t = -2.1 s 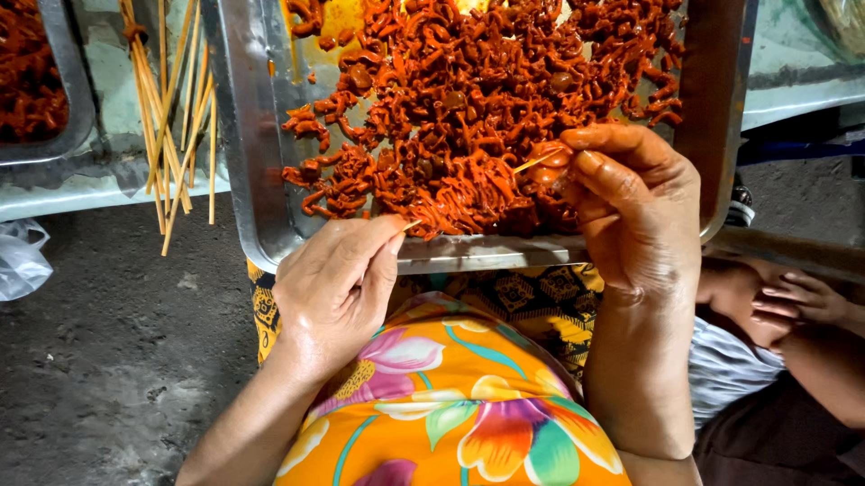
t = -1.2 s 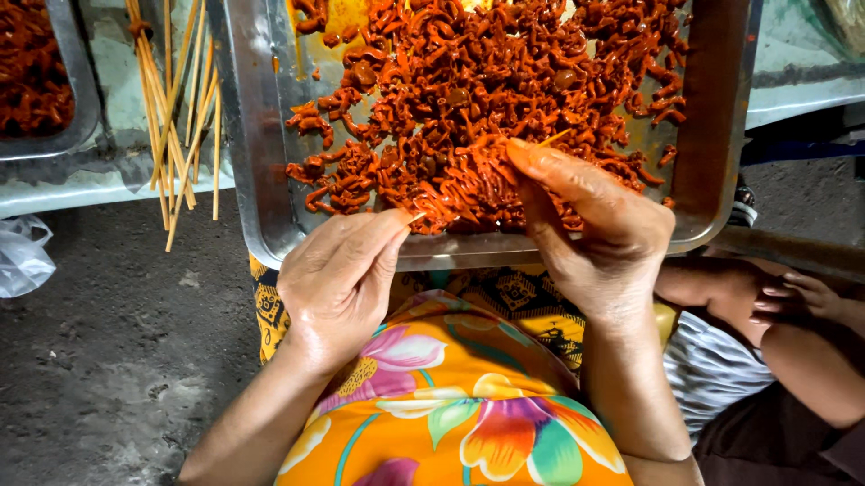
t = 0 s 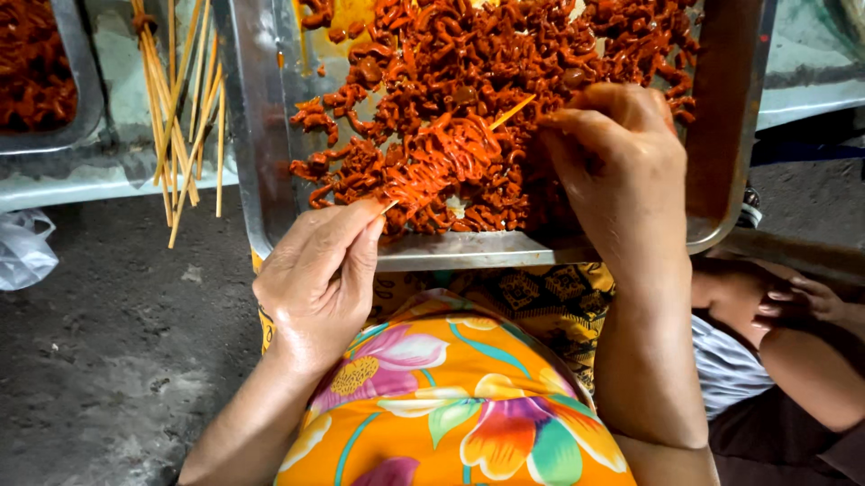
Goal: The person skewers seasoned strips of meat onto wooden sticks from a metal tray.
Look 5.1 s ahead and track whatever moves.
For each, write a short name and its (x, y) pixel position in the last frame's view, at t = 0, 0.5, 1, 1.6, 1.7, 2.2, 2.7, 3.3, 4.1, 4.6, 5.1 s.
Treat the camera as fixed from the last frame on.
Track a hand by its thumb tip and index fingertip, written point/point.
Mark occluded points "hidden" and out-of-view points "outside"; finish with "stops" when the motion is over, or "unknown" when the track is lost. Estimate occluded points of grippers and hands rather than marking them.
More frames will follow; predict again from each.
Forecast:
wooden skewer with meat: (443, 159) (471, 183) (476, 190) (478, 187) (478, 186) (428, 149) (430, 154) (425, 142) (416, 139) (418, 142) (470, 164)
seasoned meat strip: (545, 124) (552, 144) (549, 145) (542, 139) (531, 140) hidden hidden hidden hidden hidden hidden
left hand: (375, 217)/(368, 204) (397, 227)/(392, 215) (405, 228)/(401, 217) (405, 234)/(404, 220) (407, 241)/(410, 223) (359, 211)/(352, 200) (363, 212)/(358, 205) (363, 198)/(359, 190) (359, 194)/(355, 186) (360, 198)/(353, 196) (396, 216)/(397, 206)
right hand: (546, 132)/(560, 116) (585, 157)/(580, 138) (587, 151)/(581, 132) (564, 172)/(573, 148) (550, 174)/(557, 151) (624, 141)/(637, 111) (550, 169)/(562, 152) (508, 216)/(518, 188) (500, 232)/(512, 210) (639, 191)/(649, 173) (629, 180)/(640, 165)

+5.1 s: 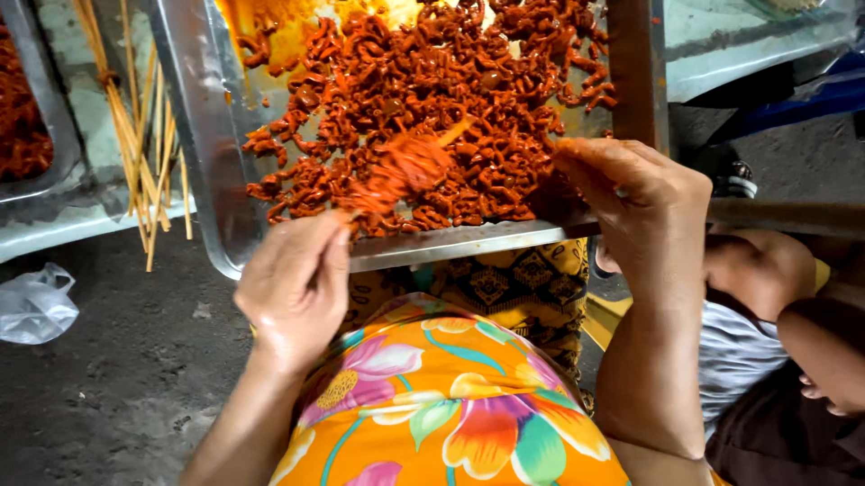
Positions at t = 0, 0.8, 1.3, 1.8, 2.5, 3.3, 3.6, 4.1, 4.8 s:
wooden skewer with meat: (404, 169) (431, 189) (431, 186) (430, 178) (408, 160) (445, 199) (439, 196) (442, 194) (449, 188)
seasoned meat strip: (556, 149) (501, 147) (479, 136) hidden hidden hidden hidden hidden hidden
seasoned meat strip: hidden hidden hidden hidden hidden (521, 155) (510, 160) (509, 160) (477, 149)
left hand: (343, 225)/(338, 217) (367, 233)/(361, 225) (367, 240)/(362, 226) (367, 229)/(362, 217) (349, 220)/(340, 211) (377, 240)/(374, 230) (373, 235)/(369, 226) (373, 233)/(368, 220) (377, 239)/(374, 222)
right hand: (566, 163)/(572, 147) (536, 156)/(534, 132) (508, 171)/(508, 142) (616, 156)/(621, 131) (546, 196)/(554, 174) (550, 153)/(544, 136) (542, 159)/(533, 144) (543, 155)/(532, 141) (522, 166)/(515, 142)

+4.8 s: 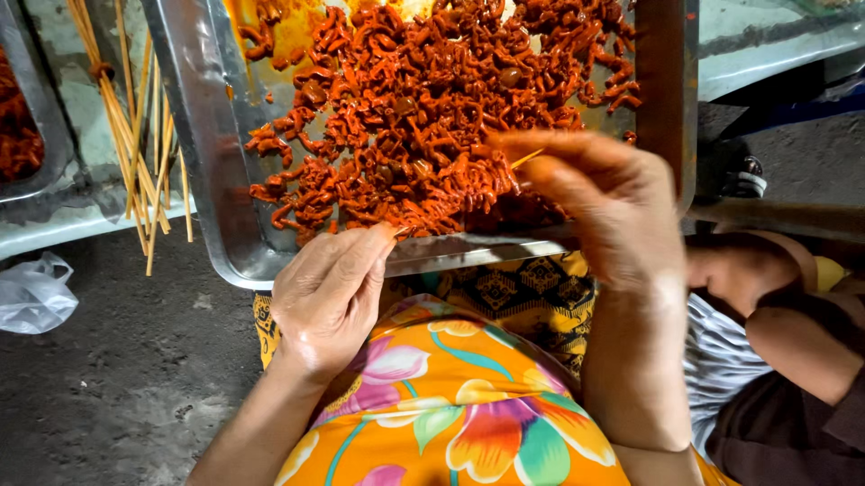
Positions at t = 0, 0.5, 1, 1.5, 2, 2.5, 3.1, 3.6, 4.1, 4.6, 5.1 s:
wooden skewer with meat: (462, 192) (414, 165) (407, 165) (402, 167) (404, 169) (406, 169) (404, 169) (407, 169) (409, 172) (411, 167) (441, 200)
seasoned meat strip: hidden hidden hidden hidden hidden hidden hidden hidden hidden (590, 195) (521, 164)
left hand: (386, 243)/(385, 226) (349, 226)/(339, 215) (345, 224)/(334, 213) (341, 228)/(330, 217) (342, 228)/(332, 220) (342, 225)/(332, 216) (340, 225)/(330, 217) (343, 226)/(335, 216) (345, 228)/(335, 220) (344, 224)/(336, 216) (363, 242)/(356, 235)
right hand: (539, 170)/(532, 145) (545, 224)/(538, 184) (623, 137)/(623, 113) (547, 192)/(545, 158) (615, 233)/(615, 199) (579, 179)/(581, 158) (656, 167)/(672, 133) (602, 172)/(609, 165) (613, 179)/(623, 165) (600, 204)/(606, 181) (549, 159)/(537, 147)

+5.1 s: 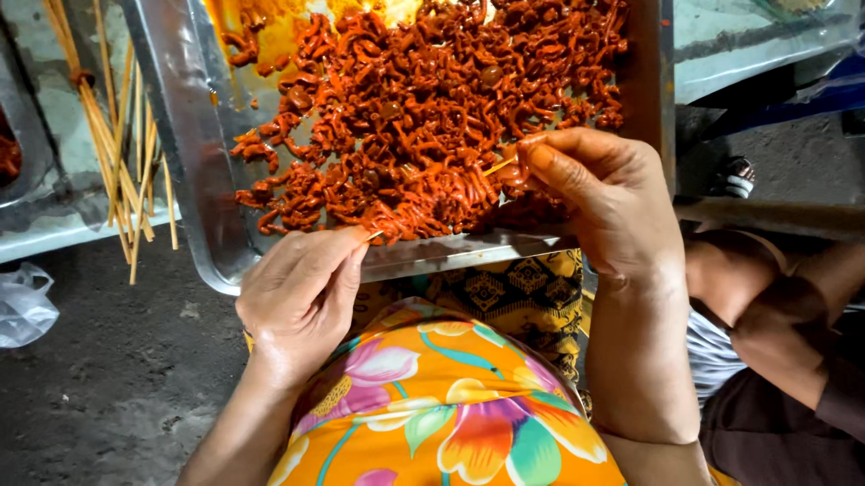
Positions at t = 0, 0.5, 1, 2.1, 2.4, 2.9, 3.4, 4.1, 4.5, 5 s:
wooden skewer with meat: (438, 198) (437, 199) (440, 202) (430, 181) (428, 179) (434, 187) (443, 202) (442, 191) (443, 188) (390, 161)
seasoned meat strip: hidden hidden hidden hidden (566, 192) (544, 167) (515, 166) (487, 162) hidden hidden
left hand: (361, 242)/(355, 234) (362, 239)/(356, 231) (368, 242)/(361, 229) (361, 231)/(357, 220) (360, 232)/(353, 222) (363, 238)/(357, 230) (371, 242)/(368, 233) (373, 250)/(373, 231) (373, 244)/(369, 229) (328, 224)/(318, 215)
right hand: (543, 157)/(532, 146) (541, 156)/(527, 150) (533, 165)/(521, 158) (592, 218)/(592, 185) (576, 210)/(577, 189) (569, 167)/(564, 155) (542, 155)/(530, 144) (510, 171)/(510, 154) (563, 147)/(546, 128) (549, 172)/(554, 154)

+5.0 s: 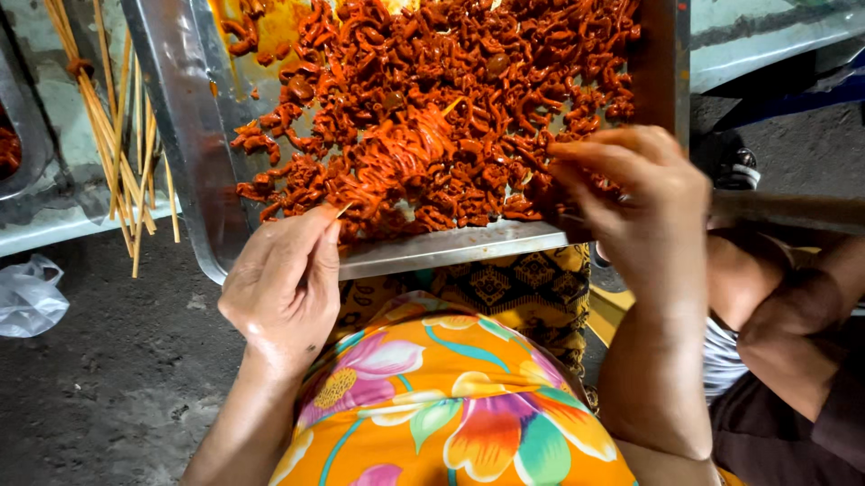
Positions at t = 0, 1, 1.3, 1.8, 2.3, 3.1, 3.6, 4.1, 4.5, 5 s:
wooden skewer with meat: (399, 155) (393, 158) (397, 154) (393, 155) (392, 155) (390, 152) (435, 188) (425, 180) (422, 167) (407, 161)
seasoned meat strip: hidden hidden hidden hidden hidden (503, 158) (505, 143) (485, 137) hidden hidden
left hand: (334, 219)/(324, 210) (331, 224)/(318, 215) (332, 219)/(321, 210) (329, 219)/(319, 210) (327, 220)/(316, 211) (327, 219)/(317, 209) (357, 235)/(352, 228) (350, 233)/(341, 220) (351, 229)/(345, 217) (341, 226)/(330, 218)
right hand: (561, 168)/(568, 149) (551, 148)/(560, 132) (586, 166)/(585, 154) (588, 170)/(592, 138) (592, 172)/(596, 146) (518, 160)/(517, 148) (534, 146)/(527, 127) (512, 147)/(512, 122) (502, 174)/(491, 135) (526, 149)/(522, 113)

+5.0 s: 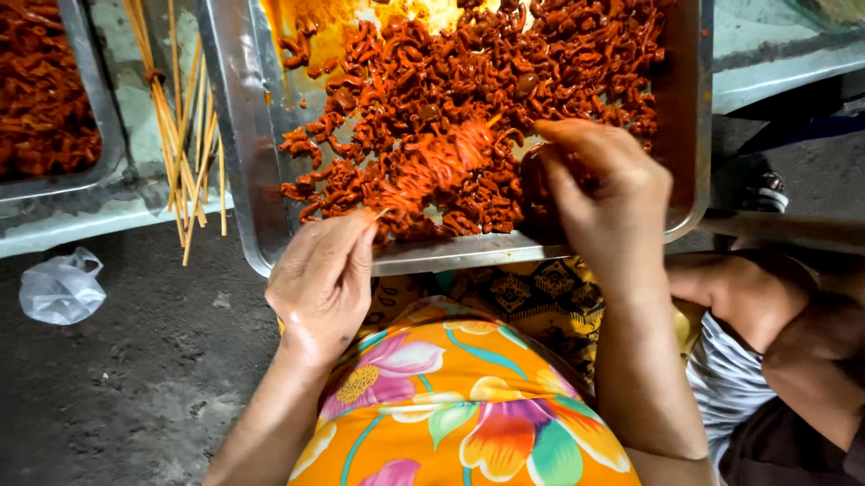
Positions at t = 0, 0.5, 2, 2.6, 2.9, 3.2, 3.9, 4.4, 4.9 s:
wooden skewer with meat: (435, 163) (373, 132) (375, 134) (376, 137) (383, 132) (380, 132) (382, 136) stops
left hand: (371, 222)/(362, 214) (321, 213)/(309, 203) (322, 210)/(310, 201) (322, 211)/(312, 201) (327, 210)/(318, 198) (326, 210)/(315, 200) (328, 210)/(317, 201) (326, 208)/(313, 198) (334, 210)/(322, 200)
right hand: (546, 156)/(544, 122) (531, 197)/(523, 179) (570, 157)/(567, 127) (582, 148)/(584, 136) (541, 156)/(542, 136) (491, 180)/(493, 164) (539, 159)/(543, 128) (552, 160)/(552, 145) (557, 155)/(562, 133)

